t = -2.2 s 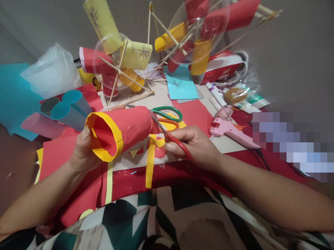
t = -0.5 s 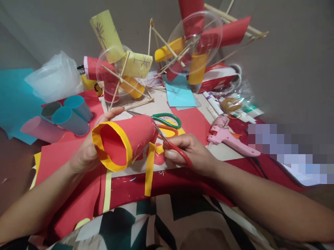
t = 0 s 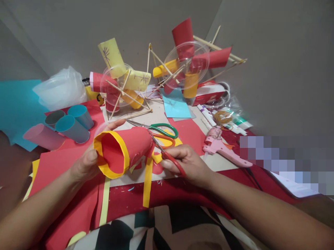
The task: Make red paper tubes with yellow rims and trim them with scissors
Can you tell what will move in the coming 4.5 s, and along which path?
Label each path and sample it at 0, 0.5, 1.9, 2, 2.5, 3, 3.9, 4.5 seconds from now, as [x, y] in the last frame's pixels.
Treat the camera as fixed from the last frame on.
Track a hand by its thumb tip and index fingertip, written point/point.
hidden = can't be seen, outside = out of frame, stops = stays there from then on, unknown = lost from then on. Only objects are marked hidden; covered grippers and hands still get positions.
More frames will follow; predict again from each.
red paper tube with yellow rim: [125, 149] [125, 149] [121, 155] [121, 156] [129, 141] [125, 144] [126, 149] [124, 148]
left hand: [97, 152]/[123, 122] [97, 151]/[123, 122] [93, 149]/[123, 120] [93, 149]/[124, 120] [104, 140]/[130, 131] [104, 145]/[124, 125] stops
right hand: [156, 166]/[178, 168] [155, 166]/[177, 168] [152, 171]/[177, 170] [151, 173]/[178, 171] [151, 160]/[176, 166] [153, 164]/[179, 167] [151, 170]/[178, 168] [150, 168]/[178, 169]

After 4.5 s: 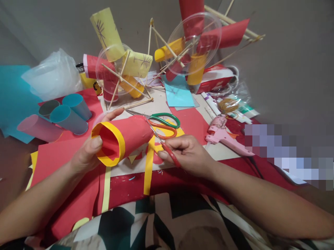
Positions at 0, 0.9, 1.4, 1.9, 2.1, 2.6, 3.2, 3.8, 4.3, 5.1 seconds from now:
red paper tube with yellow rim: [123, 138] [124, 132] [123, 133] [120, 133] [118, 134] [116, 131] [103, 121] [113, 128] [118, 132] [120, 135]
red-handled scissors: [164, 144] [165, 142] [165, 143] [164, 145] [163, 146] [163, 146] [173, 141] [188, 146] [166, 148] [164, 147]
left hand: [99, 136]/[121, 112] [104, 143]/[123, 111] [104, 143]/[126, 117] [97, 136]/[118, 106] [94, 138]/[113, 104] [87, 127]/[101, 115] [73, 117]/[93, 108] [94, 127]/[104, 108] [99, 137]/[111, 108] [101, 137]/[112, 111]
right hand: [150, 159]/[180, 159] [153, 154]/[179, 158] [152, 156]/[180, 158] [152, 157]/[177, 159] [152, 157]/[177, 160] [156, 160]/[177, 161] [175, 150]/[183, 158] [198, 156]/[198, 170] [163, 163]/[180, 166] [160, 155]/[178, 162]

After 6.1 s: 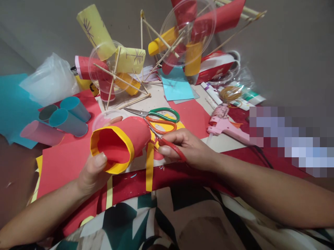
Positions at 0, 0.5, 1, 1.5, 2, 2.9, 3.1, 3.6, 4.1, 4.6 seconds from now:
red paper tube with yellow rim: [121, 143] [119, 142] [117, 143] [114, 141] [117, 145] [117, 145] [117, 140] [117, 139] [121, 148] [120, 148]
left hand: [103, 151]/[120, 121] [103, 148]/[115, 115] [97, 146]/[113, 117] [91, 142]/[109, 105] [98, 147]/[119, 114] [96, 142]/[118, 112] [95, 138]/[121, 113] [96, 132]/[124, 113] [100, 146]/[127, 121] [102, 148]/[124, 116]
right hand: [152, 154]/[178, 155] [153, 155]/[182, 154] [154, 158]/[181, 155] [152, 158]/[182, 154] [151, 159]/[182, 155] [150, 158]/[178, 155] [150, 156]/[180, 153] [152, 158]/[177, 153] [149, 161]/[177, 155] [148, 160]/[178, 153]

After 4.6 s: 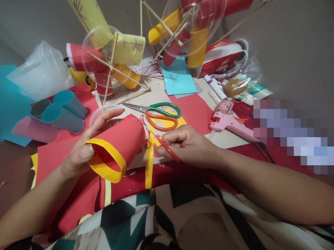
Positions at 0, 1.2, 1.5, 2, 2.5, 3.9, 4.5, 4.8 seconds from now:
red paper tube with yellow rim: [116, 147] [118, 139] [116, 143] [116, 142] [113, 142] [116, 146] [114, 150] [116, 153]
left hand: [96, 148]/[121, 112] [94, 153]/[112, 109] [86, 152]/[114, 110] [90, 148]/[112, 109] [84, 148]/[111, 108] [90, 147]/[115, 108] [85, 149]/[115, 107] [83, 156]/[116, 108]

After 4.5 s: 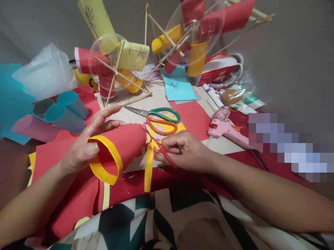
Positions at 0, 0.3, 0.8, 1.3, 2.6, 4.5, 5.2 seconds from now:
red paper tube with yellow rim: [118, 151] [119, 153] [119, 153] [119, 152] [118, 140] [118, 140] [104, 170]
red-handled scissors: [161, 147] [160, 147] [159, 148] [158, 146] [178, 133] [216, 180] [187, 156]
left hand: [92, 149]/[119, 109] [89, 155]/[120, 111] [98, 150]/[122, 110] [99, 149]/[122, 110] [108, 124]/[108, 110] unknown
right hand: [148, 163]/[176, 157] [149, 160]/[177, 157] [152, 161]/[177, 157] [157, 155]/[176, 158] [184, 133]/[189, 156] [256, 194]/[233, 220] [197, 168]/[184, 184]

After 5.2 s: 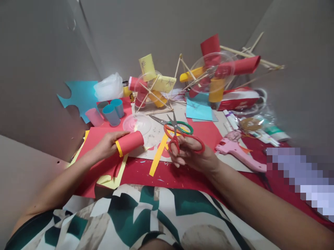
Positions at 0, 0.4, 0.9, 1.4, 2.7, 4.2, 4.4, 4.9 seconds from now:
red paper tube with yellow rim: [130, 143] [148, 136] [156, 127] [168, 127] [180, 128] [155, 133] stops
red-handled scissors: [179, 135] [185, 124] [191, 115] [195, 113] [200, 114] [193, 115] [194, 115] [192, 124]
left hand: [124, 142]/[131, 134] [139, 132]/[149, 126] [149, 125]/[157, 118] [169, 119]/[168, 111] [184, 136]/[201, 105] [153, 135]/[167, 124] [151, 134]/[161, 117] [143, 135]/[148, 127]
right hand: [180, 136]/[176, 155] [182, 125]/[173, 136] [189, 117]/[172, 119] [198, 110]/[180, 118] [204, 107]/[188, 115] [194, 112]/[178, 119] [194, 112]/[177, 119] [184, 135]/[175, 124]

